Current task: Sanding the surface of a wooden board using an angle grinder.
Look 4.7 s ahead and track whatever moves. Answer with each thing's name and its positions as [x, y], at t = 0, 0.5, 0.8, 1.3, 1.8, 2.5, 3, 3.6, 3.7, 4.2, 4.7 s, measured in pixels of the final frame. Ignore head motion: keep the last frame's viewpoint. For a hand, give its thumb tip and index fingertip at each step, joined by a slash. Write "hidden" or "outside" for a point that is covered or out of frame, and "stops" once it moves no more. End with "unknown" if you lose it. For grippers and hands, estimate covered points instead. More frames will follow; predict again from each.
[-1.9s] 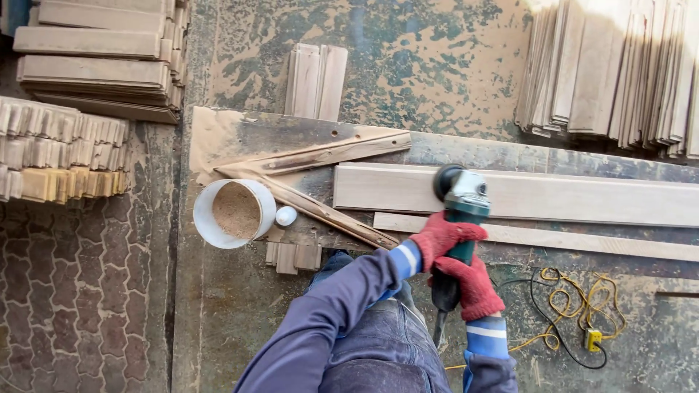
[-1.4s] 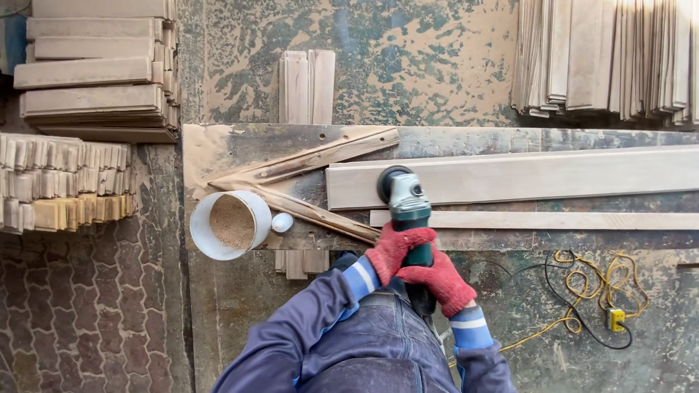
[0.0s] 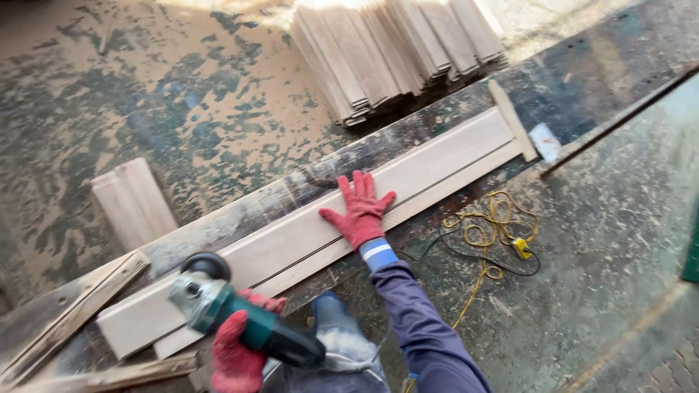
teal angle grinder: [240, 317] [288, 292] [298, 304] [340, 305] [281, 299] [295, 272] [310, 265] [324, 254] [342, 241] [349, 247] [277, 273]
long wide pale wooden board: [322, 226] [294, 238] [294, 238] [318, 210] [325, 216] stops
left hand: [245, 318]/[247, 293] [296, 307]/[296, 292] [246, 352]/[248, 315] [134, 323]/[127, 337] [278, 330]/[281, 295] [310, 276]/[311, 267] [325, 270]/[322, 258] [339, 258]/[335, 247] [357, 247]/[353, 236] [366, 255]/[362, 246] [315, 252]/[301, 254]
right hand: [320, 211]/[341, 175] [322, 353]/[316, 318] [307, 367]/[303, 331] [335, 370]/[334, 329] [297, 358]/[296, 326] [320, 328]/[318, 295] [323, 320]/[323, 295] [338, 308]/[337, 286] [354, 296]/[352, 276] [363, 303]/[361, 282] [293, 333]/[302, 301]

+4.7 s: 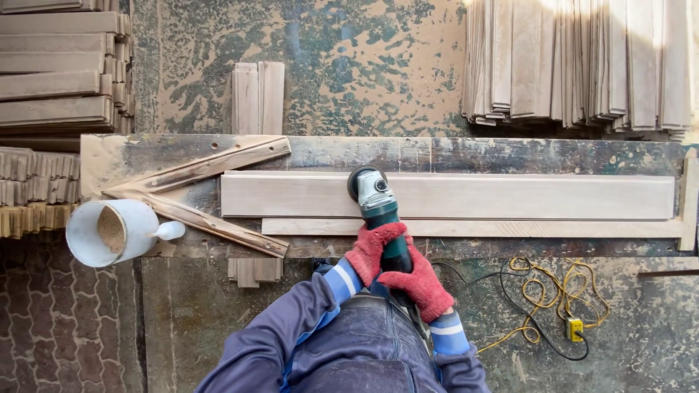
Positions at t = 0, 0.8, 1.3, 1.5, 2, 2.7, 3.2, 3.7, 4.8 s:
teal angle grinder: [382, 222] [415, 231] [399, 237] [425, 234] [433, 241] [319, 230] [419, 224] [333, 235] [357, 235]
left hand: [427, 222]/[403, 217] [434, 244]/[432, 235] [419, 250]/[417, 241] [440, 250]/[437, 240] [446, 257]/[444, 246] [356, 232]/[348, 226] [432, 235]/[431, 226] [352, 245]/[353, 237] [388, 231]/[379, 227]
right hand: [378, 279]/[392, 257] [407, 287]/[413, 266] [398, 294]/[402, 272] [414, 291]/[418, 273] [417, 297]/[421, 280] [316, 293]/[333, 263] [407, 278]/[412, 263] [338, 293]/[345, 271] [358, 293]/[373, 273]

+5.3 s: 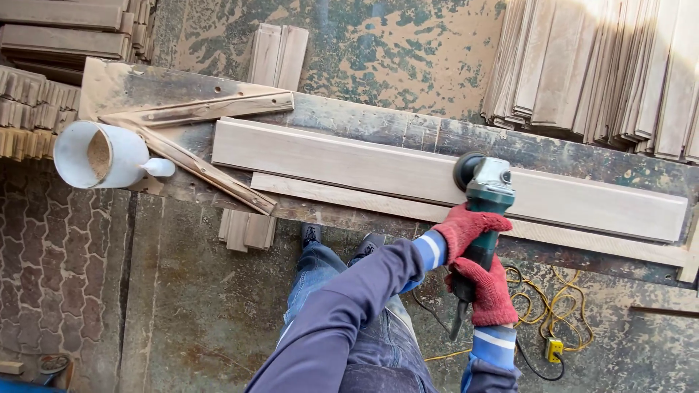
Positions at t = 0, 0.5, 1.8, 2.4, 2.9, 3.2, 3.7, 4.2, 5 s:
teal angle grinder: [484, 215] [454, 205] [388, 194] [466, 222] [401, 215] [339, 206] [276, 188] [453, 222] [398, 213]
left hand: [506, 228]/[491, 215] [470, 216]/[467, 210] [411, 199]/[401, 191] [486, 238]/[478, 227] [413, 229]/[414, 220] [356, 216]/[356, 205] [297, 185]/[304, 188] [480, 237]/[467, 222] [434, 220]/[422, 215]
right hand: [455, 263]/[467, 255] [429, 254]/[432, 245] [371, 248]/[389, 236] [441, 276]/[447, 263] [380, 269]/[387, 256] [322, 262]/[336, 248] [267, 248]/[291, 224] [428, 273]/[442, 261] [390, 274]/[405, 252]

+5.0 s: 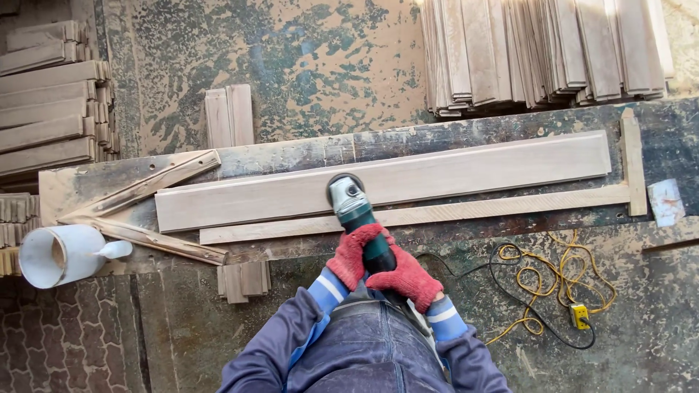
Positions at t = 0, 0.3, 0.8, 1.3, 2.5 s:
teal angle grinder: [359, 225] [387, 216] [439, 218] [369, 219] [489, 229]
left hand: [392, 223]/[384, 221] [415, 219]/[407, 214] [461, 226]/[449, 218] [407, 225]/[400, 222] [514, 248]/[507, 237]
right hand: [364, 283]/[378, 260] [387, 275]/[400, 256] [417, 270]/[429, 258] [370, 281]/[381, 254] [456, 273]/[465, 265]

